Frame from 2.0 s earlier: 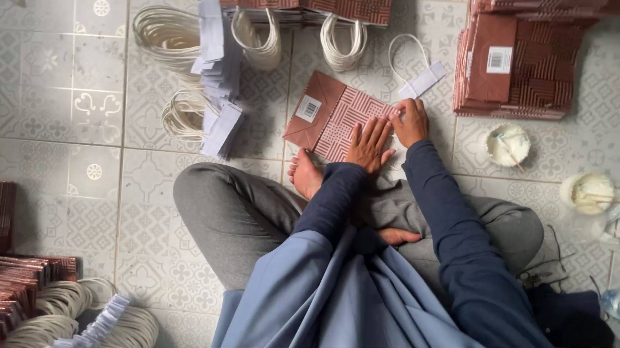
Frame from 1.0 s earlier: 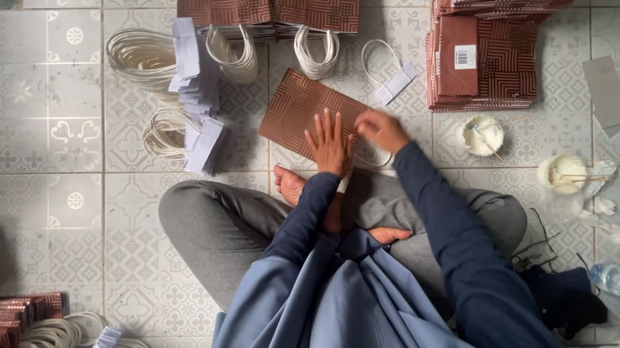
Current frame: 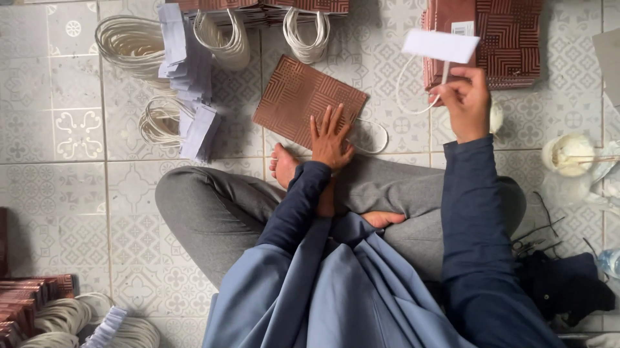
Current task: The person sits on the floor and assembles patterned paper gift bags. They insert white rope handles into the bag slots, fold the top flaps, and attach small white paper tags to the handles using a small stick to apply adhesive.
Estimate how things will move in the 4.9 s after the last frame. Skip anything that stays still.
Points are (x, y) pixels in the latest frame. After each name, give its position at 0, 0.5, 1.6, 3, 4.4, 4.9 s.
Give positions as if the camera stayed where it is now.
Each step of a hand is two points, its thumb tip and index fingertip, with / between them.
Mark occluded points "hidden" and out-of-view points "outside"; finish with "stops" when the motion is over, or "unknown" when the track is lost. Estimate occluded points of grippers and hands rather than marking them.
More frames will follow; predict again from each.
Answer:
white rope handle with paper tag: (431, 68) (467, 87) (353, 114) (351, 116) (359, 127) (363, 129)
left hand: (351, 149)/(350, 129) (335, 131)/(331, 111) (332, 132)/(337, 117) (330, 133)/(337, 120) (340, 138)/(342, 126) (343, 145)/(341, 127)
right hand: (439, 86)/(452, 75) (475, 87)/(477, 81) (375, 112)/(370, 108) (374, 117)/(367, 119) (370, 118)/(367, 117) (372, 117)/(368, 112)

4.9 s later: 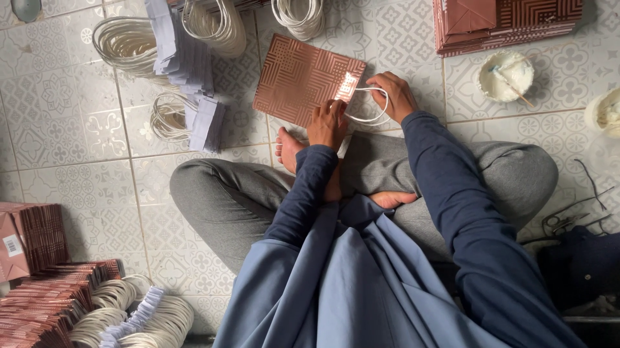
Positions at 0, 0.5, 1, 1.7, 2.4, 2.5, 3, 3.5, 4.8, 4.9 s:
copper patterned paper bag: (308, 82) (308, 82) (309, 82) (307, 82) (301, 75) (300, 74) (290, 67) (296, 83) (286, 80) (288, 78)
left hand: (345, 122)/(341, 104) (343, 120)/(341, 108) (343, 119)/(342, 109) (343, 121)/(339, 110) (342, 138)/(342, 123) (334, 145)/(337, 131) (334, 144)/(335, 133) (332, 132)/(335, 119) (310, 120)/(285, 116) (313, 121)/(286, 116)
right hand: (372, 90)/(367, 85) (372, 91)/(368, 80) (371, 92)/(369, 82) (386, 94)/(373, 76) (308, 100)/(297, 83) (304, 107)/(293, 89) (301, 111)/(287, 93) (314, 68)/(307, 46) (296, 120)/(285, 97) (297, 119)/(285, 97)

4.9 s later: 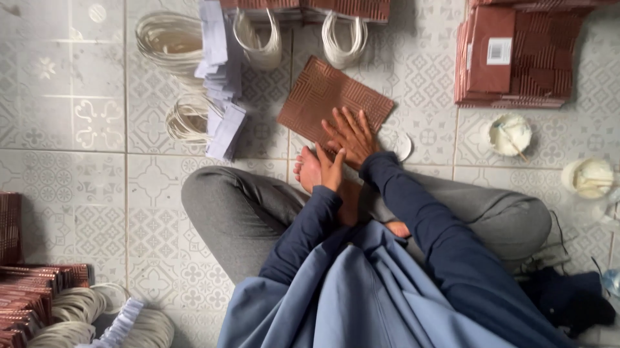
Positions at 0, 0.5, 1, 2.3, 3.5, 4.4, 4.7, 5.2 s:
copper patterned paper bag: (335, 106) (335, 109) (334, 117) outside outside stops
white rope handle with paper tag: (395, 143) (395, 143) (387, 151) (362, 37) hidden hidden hidden hidden
copper patterned paper bag: (521, 53) (521, 53) (521, 53) (521, 53) (520, 52) (567, 42) (571, 38) (559, 35)
copper patterned paper bag: hidden hidden hidden hidden hidden hidden (587, 74) (569, 69)
left hand: (346, 149)/(316, 139) (361, 160)/(331, 152) (356, 160)/(331, 156) (330, 34)/outside (474, 89)/(472, 65) (503, 61)/(495, 59) (499, 57)/(497, 54) (503, 54)/(503, 46)
right hand: (328, 144)/(322, 122) (344, 117)/(339, 102) (373, 102)/(370, 91) outside (563, 88)/(563, 86) outside (602, 75)/outside (568, 84)/outside

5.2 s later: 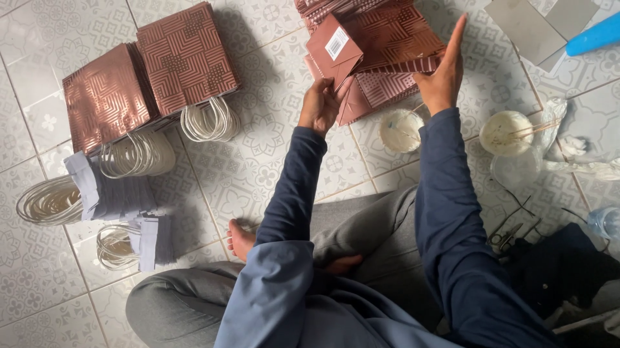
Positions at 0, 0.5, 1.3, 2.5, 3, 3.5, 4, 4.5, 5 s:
copper patterned paper bag: (376, 41) (364, 52) (377, 68) (379, 22) (402, 16) (372, 6) (275, 132) (212, 270) (229, 264)
copper patterned paper bag: (397, 67) (391, 75) (402, 97) (411, 26) (436, 34) (415, 29) (318, 170) (232, 249) (253, 253)
left hand: (334, 81)/(331, 74) (317, 92)/(304, 103) (330, 116)/(324, 107) (331, 73)/(327, 68) (360, 58)/(347, 62) (323, 56)/(312, 55) (254, 200)/(251, 182) (241, 262)/(190, 227) (237, 259)/(217, 226)
right hand: (416, 72)/(466, 19) (451, 46)/(436, 37) (413, 46)/(389, 38) (384, 36)/(378, 28) (378, 56)/(375, 36) (399, 33)/(404, 44) (322, 146)/(301, 93) (259, 258)/(219, 253) (256, 258)/(230, 224)

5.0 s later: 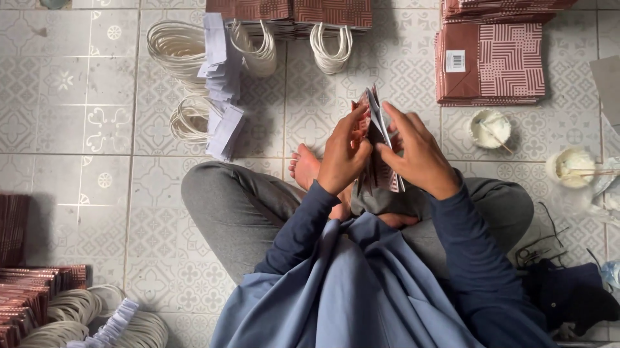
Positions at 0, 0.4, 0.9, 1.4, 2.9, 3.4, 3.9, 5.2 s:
copper patterned paper bag: (367, 138) (356, 152) (357, 156) (362, 155) (379, 109) (380, 111) (383, 111) (379, 120)
copper patterned paper bag: (385, 140) (374, 148) (378, 154) (388, 158) (403, 169) (410, 168) (415, 166) (422, 161)
left hand: (363, 142)/(365, 105) (346, 150)/(359, 116) (346, 153)/(362, 123) (350, 156)/(368, 127) (377, 125)/(391, 109) (378, 123)/(391, 108) (377, 124)/(392, 109) (376, 125)/(391, 120)
right hand: (381, 147)/(386, 104) (365, 139)/(369, 113) (375, 135)/(371, 119) (375, 135)/(376, 124) (392, 118)/(388, 103) (399, 114)/(390, 101) (402, 118)/(390, 98) (403, 117)/(389, 106)

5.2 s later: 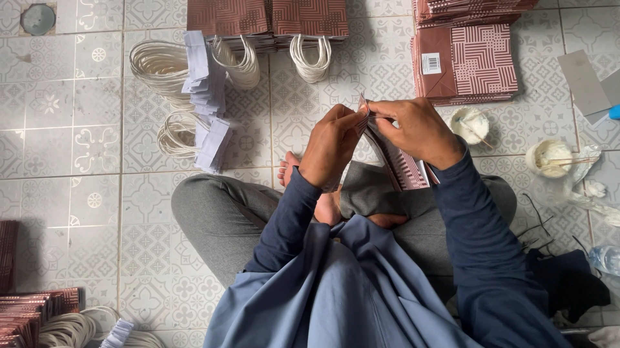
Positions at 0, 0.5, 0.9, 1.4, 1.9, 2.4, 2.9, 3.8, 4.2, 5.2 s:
copper patterned paper bag: (356, 124) (354, 137) (362, 136) (364, 123) (358, 117) (357, 113) (355, 111) (352, 110) (353, 126) (303, 135)
copper patterned paper bag: (399, 159) (362, 140) (373, 133) (387, 130) (387, 127) (386, 127) (384, 127) (384, 127) (370, 150) (367, 158)
left hand: (353, 128)/(367, 123) (352, 125)/(361, 100) (350, 131)/(360, 108) (349, 138)/(360, 117) (348, 138)/(359, 119) (346, 138)/(357, 120) (347, 140)/(355, 123) (348, 139)/(355, 127) (341, 134)/(344, 114) (348, 161)/(362, 164)
right hand: (378, 119)/(365, 110) (372, 127)/(382, 87) (371, 117)/(383, 94) (380, 133)/(390, 142) (373, 137)/(386, 150) (372, 137)/(387, 152) (370, 144)/(387, 154) (370, 150)/(390, 157) (365, 162)/(382, 160) (364, 215)/(374, 189)

